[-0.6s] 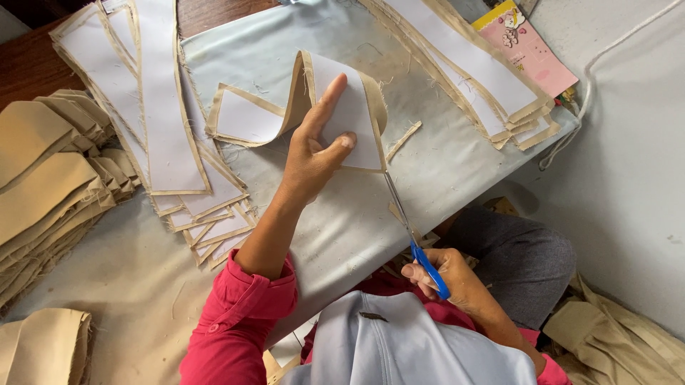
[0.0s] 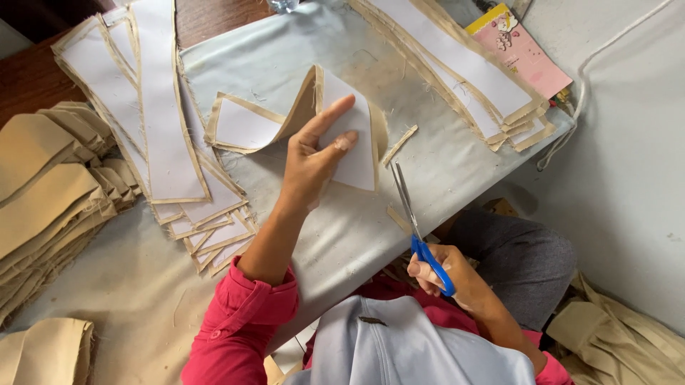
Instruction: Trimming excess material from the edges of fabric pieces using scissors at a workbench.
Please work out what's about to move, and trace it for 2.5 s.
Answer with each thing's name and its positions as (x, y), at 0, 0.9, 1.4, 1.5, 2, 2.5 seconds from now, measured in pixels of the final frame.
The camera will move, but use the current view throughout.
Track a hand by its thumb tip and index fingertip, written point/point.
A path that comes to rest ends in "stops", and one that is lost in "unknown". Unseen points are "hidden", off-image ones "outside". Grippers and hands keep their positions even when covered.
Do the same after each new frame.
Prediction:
blue-handled scissors: (418, 236) (410, 233) (410, 216) (410, 215) (405, 212) (403, 212)
beige fabric strip with white interfacing: (319, 112) (312, 115) (338, 132) (338, 129) (333, 127) (331, 128)
left hand: (355, 135)/(345, 98) (339, 131)/(331, 94) (375, 163)/(375, 110) (375, 161)/(371, 105) (371, 155)/(364, 97) (373, 151)/(362, 100)
right hand: (405, 268)/(415, 277) (403, 265)/(403, 274) (401, 244)/(398, 258) (400, 241)/(398, 257) (393, 239)/(400, 257) (394, 240)/(400, 257)

